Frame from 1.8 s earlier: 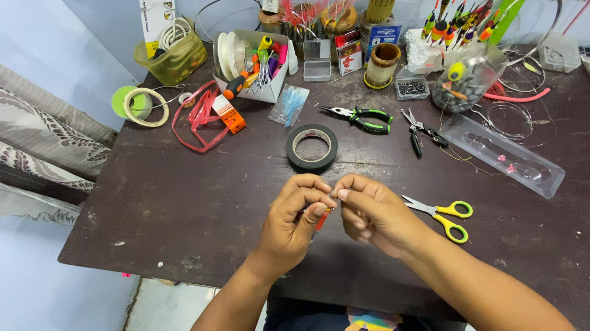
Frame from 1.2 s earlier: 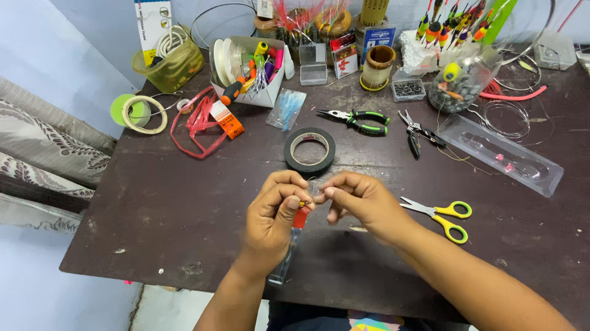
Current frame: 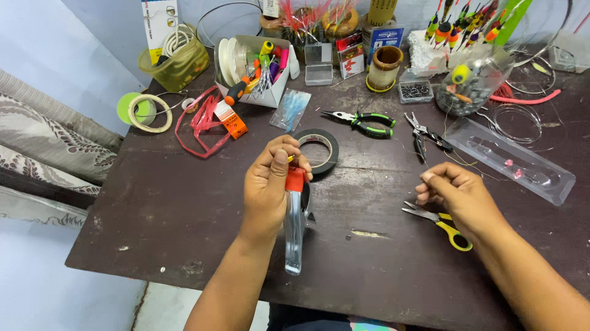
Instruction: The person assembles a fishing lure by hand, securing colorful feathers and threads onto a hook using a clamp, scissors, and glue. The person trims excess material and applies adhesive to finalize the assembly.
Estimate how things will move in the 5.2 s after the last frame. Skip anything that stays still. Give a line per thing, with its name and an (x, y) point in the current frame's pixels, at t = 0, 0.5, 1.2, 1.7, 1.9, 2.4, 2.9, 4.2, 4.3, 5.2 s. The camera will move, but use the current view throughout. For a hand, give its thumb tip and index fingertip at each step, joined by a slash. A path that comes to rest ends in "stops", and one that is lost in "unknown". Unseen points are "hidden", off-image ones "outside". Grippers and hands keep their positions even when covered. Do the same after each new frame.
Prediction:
red-tipped metal clamp with feathered lure: (294, 213) (300, 226) (309, 228) (320, 222) (323, 221) (324, 236) (356, 200) (347, 199) (350, 198) (348, 204)
left hand: (282, 151)/(299, 157) (320, 173)/(326, 177) (355, 174)/(360, 184) (364, 174)/(367, 189) (365, 170)/(370, 186) (383, 208)/(376, 195) (380, 202)/(376, 187) (368, 197)/(351, 144) (372, 198)/(361, 158) (371, 198)/(366, 192)
right hand: (426, 177)/(424, 180) (431, 135)/(432, 138) (421, 117)/(420, 105) (375, 190)/(355, 153) (376, 181)/(368, 177) (381, 180)/(372, 178) (374, 175)/(375, 175) (377, 173)/(374, 171) (379, 172)/(376, 168) (380, 171)/(378, 167)

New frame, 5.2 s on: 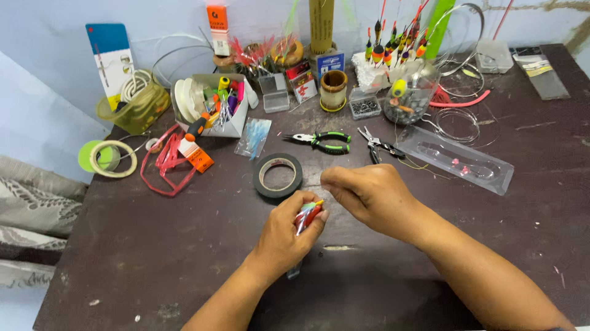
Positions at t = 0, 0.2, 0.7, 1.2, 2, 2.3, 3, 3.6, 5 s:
red-tipped metal clamp with feathered lure: (306, 222) (306, 223) (305, 224) (308, 226) (301, 233) (294, 246) (293, 244) (290, 245) (289, 247)
yellow-handled scissors: (392, 227) (392, 227) (392, 227) (392, 227) (402, 226) (402, 228) (396, 228) (363, 219) (355, 210)
left hand: (325, 213)/(322, 208) (326, 214)/(320, 207) (329, 218)/(323, 209) (332, 220)/(328, 208) (324, 230)/(331, 199) (308, 221)/(326, 197) (310, 200)/(312, 202) stops
right hand: (330, 187)/(327, 184) (334, 188)/(317, 187) (329, 184)/(317, 181) (341, 169)/(330, 149) (415, 245)/(407, 222) (424, 241)/(405, 224) (406, 254)/(393, 228) (387, 243)/(358, 230) (378, 229)/(355, 220)

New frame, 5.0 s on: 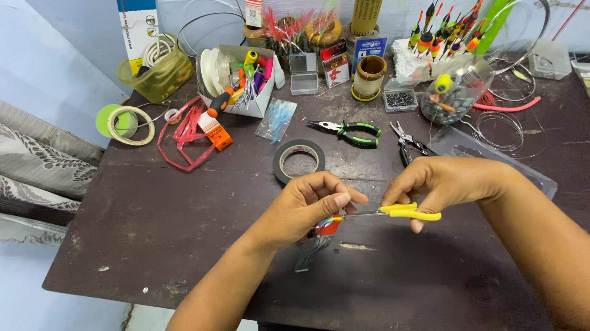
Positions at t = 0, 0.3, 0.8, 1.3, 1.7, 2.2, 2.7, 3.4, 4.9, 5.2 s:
red-tipped metal clamp with feathered lure: (318, 242) (318, 242) (320, 243) (325, 242) (321, 242) (318, 238) (317, 238) (327, 228) (266, 161) (262, 161)
yellow-handled scissors: (395, 211) (395, 211) (416, 203) (421, 201) stops
left hand: (347, 199)/(346, 201) (347, 200)/(346, 202) (346, 195)/(345, 200) (347, 196)/(349, 200) (348, 196)/(350, 198) (282, 205)/(336, 182) (275, 207)/(329, 177) (276, 201)/(320, 162) (287, 160)/(275, 152) (284, 159)/(270, 147)
right hand: (412, 234)/(386, 220) (412, 232)/(388, 221) (434, 217)/(431, 208) (434, 220)/(434, 197) (353, 181)/(341, 165) (371, 99)/(371, 101) (376, 142)/(381, 132) (312, 251)/(306, 245) (324, 236)/(316, 234) (324, 232)/(317, 232)

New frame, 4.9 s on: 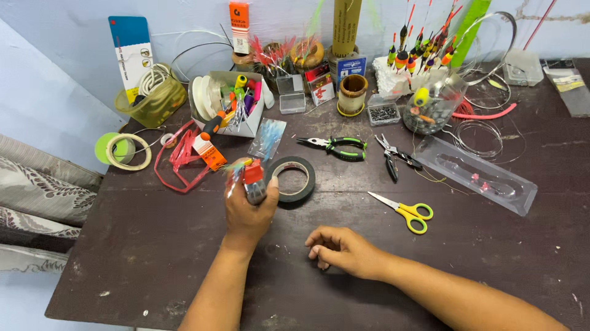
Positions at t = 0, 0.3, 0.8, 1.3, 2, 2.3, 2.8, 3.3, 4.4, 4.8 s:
red-tipped metal clamp with feathered lure: (254, 182) (249, 182) (228, 185) (242, 190) (279, 200) (292, 207) (293, 207) (293, 208) (292, 200) (296, 194)
small white glue bottle: (268, 96) (268, 96) (268, 96) (264, 90) (304, 116) (335, 142) (341, 167) (330, 162) (355, 182) (372, 168)
left hand: (274, 180)/(262, 173) (270, 180)/(256, 169) (253, 180)/(237, 171) (262, 186)/(241, 164) (298, 203)/(279, 181) (310, 211)/(293, 188) (307, 210)/(294, 190) (307, 210)/(294, 189) (316, 214)/(289, 181) (311, 213)/(286, 181)
right hand: (316, 251)/(308, 249) (315, 246)/(309, 247) (286, 148)/(283, 144) (264, 97)/(267, 96) (311, 97)/(296, 112) (338, 116)/(327, 138) (341, 150)/(323, 160) (332, 161)/(323, 162) (353, 183)/(337, 172) (373, 175)/(371, 159)

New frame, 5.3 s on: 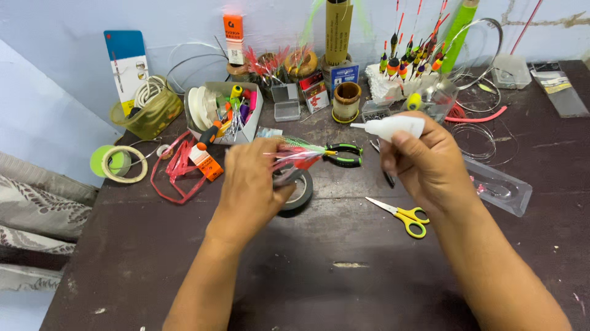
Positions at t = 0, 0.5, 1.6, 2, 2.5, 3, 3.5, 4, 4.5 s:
red-tipped metal clamp with feathered lure: (293, 164) (285, 153) (297, 158) (299, 159) (298, 159) (296, 158) (304, 156) (306, 159) (309, 171)
small white glue bottle: (395, 128) (380, 124) (371, 139) (369, 139) (368, 140) (373, 137) (387, 122) stops
left hand: (294, 186)/(284, 149) (303, 163)/(277, 135) (315, 167)/(293, 142) (318, 169)/(294, 143) (314, 167)/(294, 142) (314, 165)/(292, 143) (313, 172)/(296, 143) (314, 176)/(298, 144) (322, 180)/(309, 153)
right hand: (396, 135)/(392, 123) (379, 127)/(371, 125) (373, 136)/(362, 140) (368, 135)/(359, 142) (368, 136)/(357, 144) (374, 138)/(363, 138) (390, 123)/(377, 114) stops

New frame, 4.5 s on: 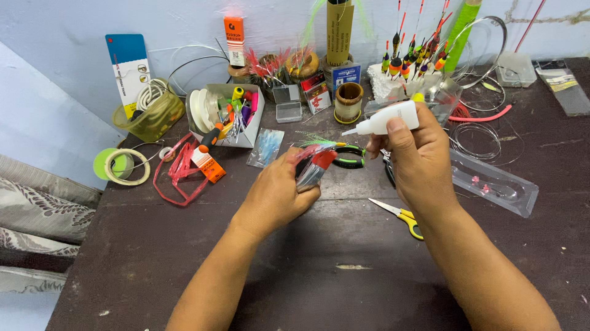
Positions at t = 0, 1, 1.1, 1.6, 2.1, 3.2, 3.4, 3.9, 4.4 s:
red-tipped metal clamp with feathered lure: (312, 172) (309, 189) (309, 184) (298, 158) (299, 159) stops
small white glue bottle: (389, 120) (385, 121) (385, 120) (388, 125) (385, 126) (384, 130) (383, 129) (382, 131) (386, 129)
left hand: (324, 182)/(311, 154) (324, 201)/(313, 196) (324, 196)/(307, 185) (315, 164)/(290, 139) (311, 172)/(295, 139) stops
right hand: (391, 122)/(383, 115) (386, 120)/(378, 120) (387, 122)/(379, 121) (391, 126)/(383, 120) (388, 128)/(378, 124) (386, 127)/(376, 129) (382, 128)/(371, 131) (383, 130)/(374, 133) (386, 129)/(377, 131)

